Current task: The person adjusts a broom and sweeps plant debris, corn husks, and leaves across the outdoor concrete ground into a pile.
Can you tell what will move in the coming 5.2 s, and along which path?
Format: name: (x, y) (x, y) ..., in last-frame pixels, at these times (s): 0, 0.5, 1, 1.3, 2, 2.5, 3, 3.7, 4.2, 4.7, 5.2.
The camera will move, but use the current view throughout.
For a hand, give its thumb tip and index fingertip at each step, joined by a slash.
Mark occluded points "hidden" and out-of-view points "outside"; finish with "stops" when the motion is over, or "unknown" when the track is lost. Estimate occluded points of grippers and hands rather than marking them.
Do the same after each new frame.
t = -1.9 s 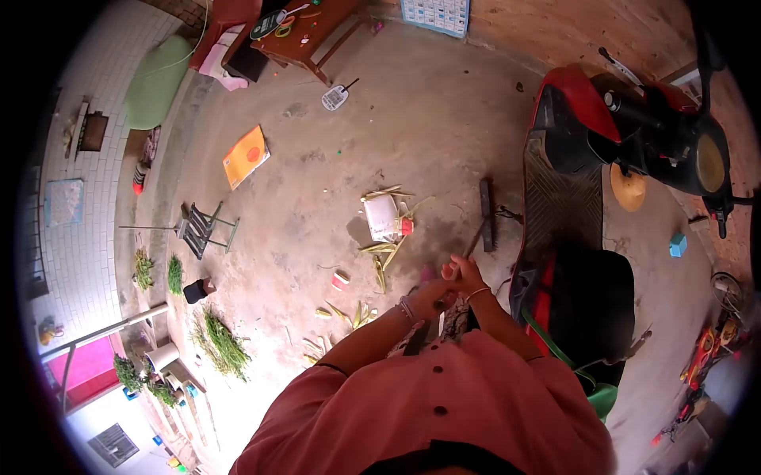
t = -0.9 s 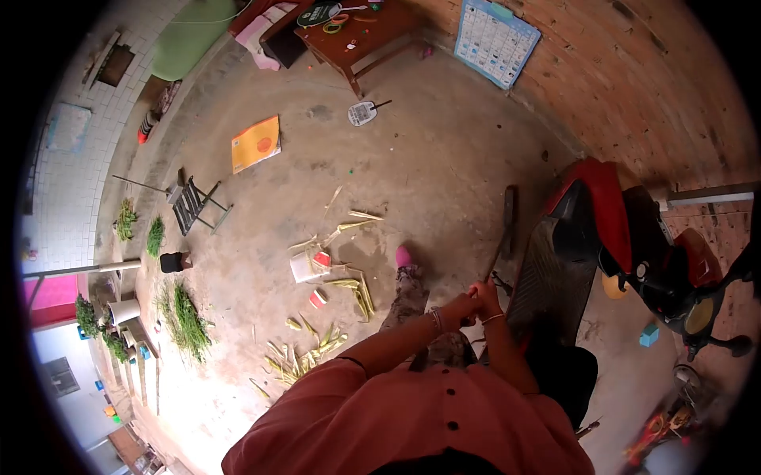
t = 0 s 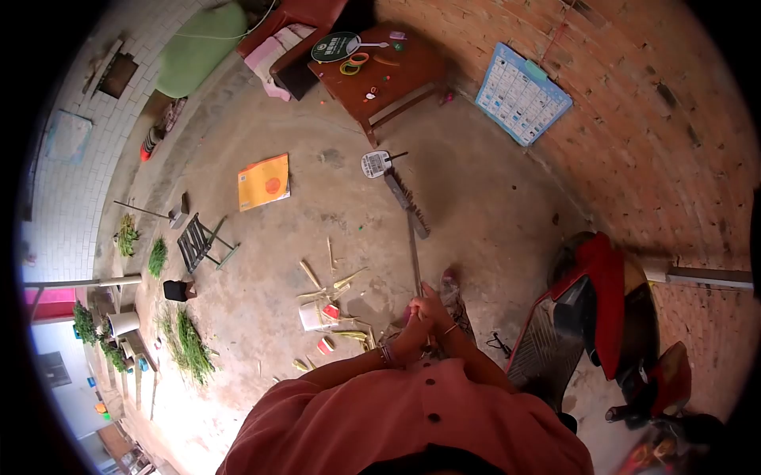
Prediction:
long-handled broom: (410, 223) (515, 163) (317, 180) (303, 163) (197, 275) (209, 250) (231, 315) (234, 323) (203, 352) (273, 367) (228, 413)
white flat package: (314, 315) (314, 315) (314, 315) (314, 315) (314, 315) (314, 315) (314, 315) (228, 343) (150, 382) (209, 383) (209, 383)
red and white paper cup: (331, 312) (331, 312) (331, 312) (331, 312) (331, 312) (331, 312) (331, 312) (234, 342) (211, 352) (202, 356) (202, 356)
left hand: (434, 320)/(433, 322) (499, 201)/(495, 204) (391, 207)/(386, 205) (342, 199)/(345, 200) (228, 247)/(232, 261) (216, 231)/(217, 234) (232, 236)/(236, 242) (213, 278)/(218, 283) (188, 295)/(193, 303) (236, 335)/(239, 339) (231, 387)/(235, 390)
right hand: (414, 301)/(415, 285) (488, 202)/(493, 199) (357, 225)/(357, 225) (339, 210)/(337, 203) (237, 268)/(237, 268) (236, 246)/(240, 246) (262, 269)/(261, 274) (250, 291)/(249, 293) (218, 316)/(221, 321) (282, 335)/(283, 335) (250, 392)/(248, 392)

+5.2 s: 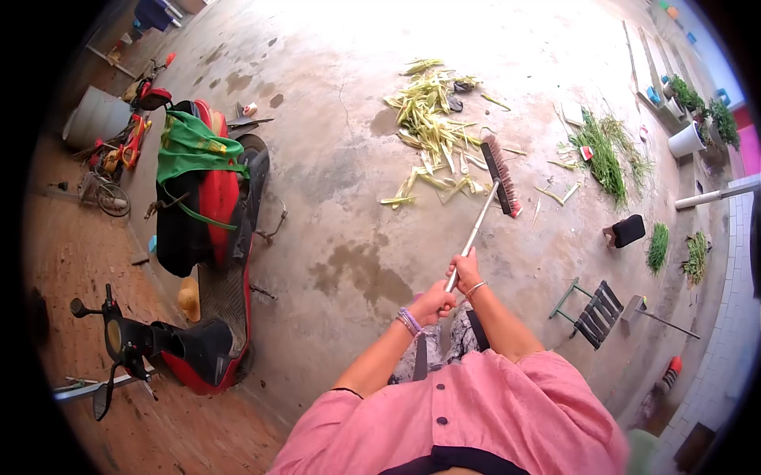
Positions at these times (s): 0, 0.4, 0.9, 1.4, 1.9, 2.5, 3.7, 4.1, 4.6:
long-handled broom: (485, 208) (392, 215) (474, 132) (503, 82) (403, 81) (482, 38) (496, 22) (387, 57) (469, 42)
pile of corn husks: (430, 116) (430, 116) (463, 66) (471, 47) (449, 36) (451, 23) (506, 18) (521, 106) (521, 106)
left hand: (455, 305)/(454, 292) (419, 309)/(412, 292) (500, 187)/(489, 179) (493, 138)/(491, 131) (424, 101)/(419, 100) (443, 53)/(452, 53) (466, 38)/(470, 39) (408, 68)/(405, 70) (468, 51)/(464, 53)
right hand: (450, 262)/(460, 251) (385, 281)/(389, 270) (468, 179)/(470, 176) (476, 126)/(485, 125) (396, 114)/(398, 117) (453, 61)/(472, 69) (468, 45)/(483, 50) (379, 89)/(381, 92) (456, 66)/(462, 75)

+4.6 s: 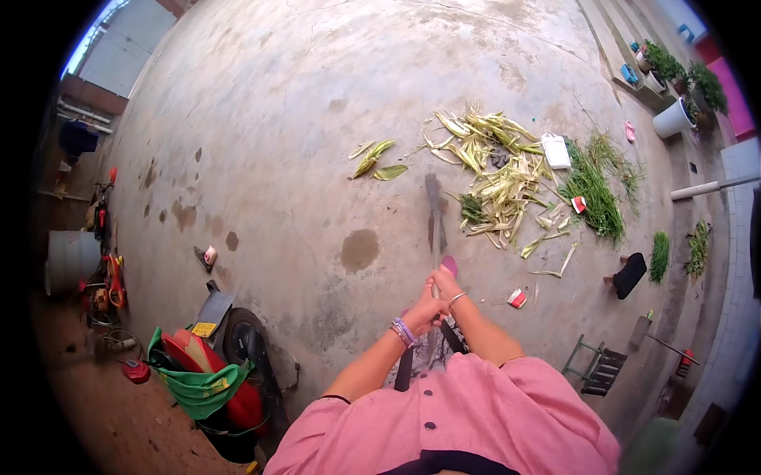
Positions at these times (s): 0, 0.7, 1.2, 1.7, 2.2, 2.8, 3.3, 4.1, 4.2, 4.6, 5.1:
long-handled broom: (436, 228) (391, 190) (484, 101) (317, 110) (434, 68) (456, 57) (540, 66) (529, 25) (529, 35) (506, 71) (510, 69)
pile of corn husks: (499, 172) (499, 172) (489, 100) (475, 71) (479, 76) (535, 79) (565, 82) (507, 171) stops
left hand: (445, 311)/(438, 288) (432, 241)/(410, 228) (457, 164)/(460, 151) (328, 142)/(323, 137) (401, 95)/(405, 93) (433, 76)/(431, 73) (506, 58)/(508, 64) (479, 3)/(486, 11) (481, 13)/(486, 21) (473, 48)/(470, 54) (479, 47)/(474, 53)
right hand: (428, 276)/(437, 266) (395, 237)/(398, 232) (456, 150)/(471, 148) (308, 153)/(320, 156) (405, 103)/(418, 108) (421, 79)/(429, 82) (496, 70)/(500, 75) (541, 69)/(541, 74) (543, 79)/(543, 83) (539, 109)/(542, 108) (534, 109)/(536, 111)

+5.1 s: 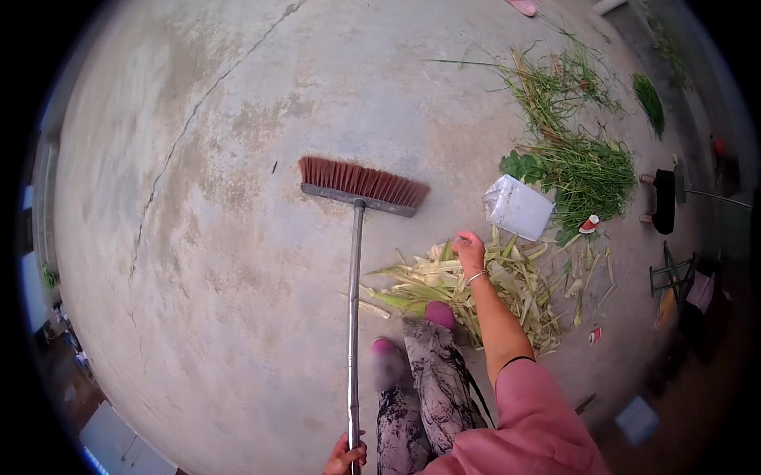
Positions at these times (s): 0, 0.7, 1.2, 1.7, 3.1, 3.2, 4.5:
long-handled broom: (356, 267) outside hidden outside (674, 440) (678, 440) (701, 379)
left hand: (362, 450)/(362, 435) outside unknown
right hand: (457, 239)/(458, 232) outside unknown

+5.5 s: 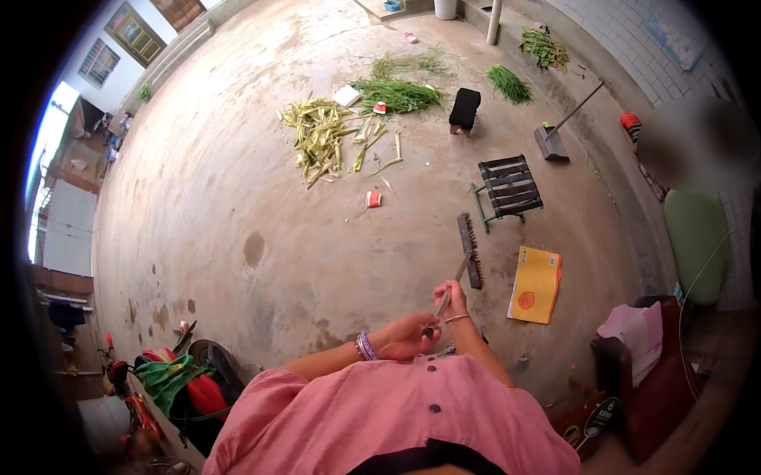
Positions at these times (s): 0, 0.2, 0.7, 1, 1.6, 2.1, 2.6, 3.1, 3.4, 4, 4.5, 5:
long-handled broom: (463, 267) (430, 228) (396, 156) (341, 100) (369, 98) (359, 40) (412, 30) (401, 4) (437, 4) outside outside outside
red and white paper cup: (379, 108) (379, 108) (379, 108) (379, 108) (379, 108) (379, 108) (379, 108) (391, 8) (371, 107) stops
red and white paper cup: (373, 198) (373, 198) (373, 198) (313, 108) (318, 185) stops
loose pile of green grass scraps: (398, 91) (398, 91) (398, 91) (398, 91) (398, 91) (398, 91) (394, 32) (399, 15) (394, 10) (394, 2) (388, 79) (388, 79)
left hand: (438, 320)/(437, 324) (416, 293)/(414, 296) (382, 180)/(377, 182) (361, 130)/(356, 132) (352, 110)/(351, 110) (352, 64)/(353, 66) (412, 30)/(411, 33) (423, 7)/(420, 9) (439, 7)/(438, 11) outside outside outside
right hand: (449, 280)/(449, 284) (427, 252)/(426, 256) (379, 192)/(383, 193) (348, 137)/(352, 138) (355, 125)/(357, 123) (349, 69)/(354, 68) (404, 47)/(407, 49) (406, 21)/(406, 23) (433, 18)/(436, 21) (401, 9)/(402, 16) outside/(456, 3) (463, 3)/(466, 8)

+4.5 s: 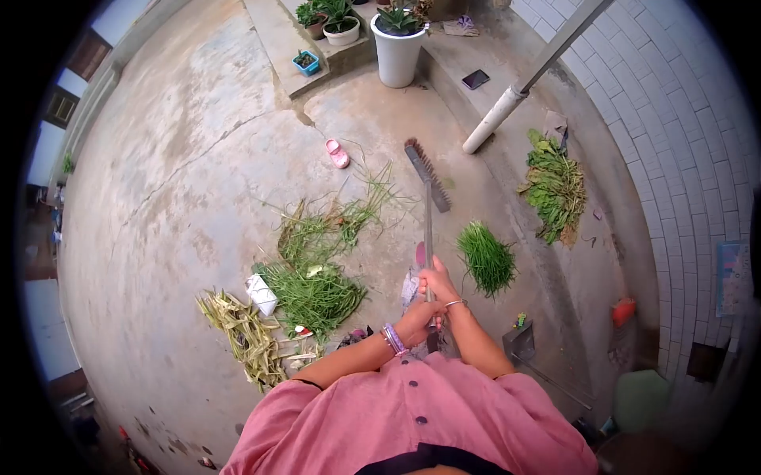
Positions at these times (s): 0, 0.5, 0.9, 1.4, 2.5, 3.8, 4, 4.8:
long-handled broom: (428, 204) (446, 156) (329, 212) (388, 160) (308, 222) (308, 286) (321, 285) (239, 388)
white flat package: (262, 294) (262, 294) (262, 294) (262, 294) (262, 294) (262, 294) (262, 294) (196, 359)
red and white paper cup: (302, 331) (302, 331) (302, 331) (302, 331) (302, 331) (302, 331) (302, 331) (220, 399)
pile of corn husks: (244, 335) (244, 335) (244, 335) (244, 335) (244, 335) (244, 335) (244, 335) (206, 401)
loose pile of green grass scraps: (312, 285) (312, 285) (319, 217) (309, 283) (309, 283) (309, 283) (309, 283) (222, 372)
left hand: (445, 307)/(442, 306) (468, 214)/(464, 213) (432, 237)/(431, 239) (420, 210)/(415, 212) unknown
right hand: (418, 276)/(425, 257) (440, 209)/(444, 202) (385, 255)/(378, 246) (401, 207)/(402, 198) (370, 239)/(361, 223) (364, 283)/(368, 285) (366, 298)/(367, 298) (282, 389)/(281, 384)

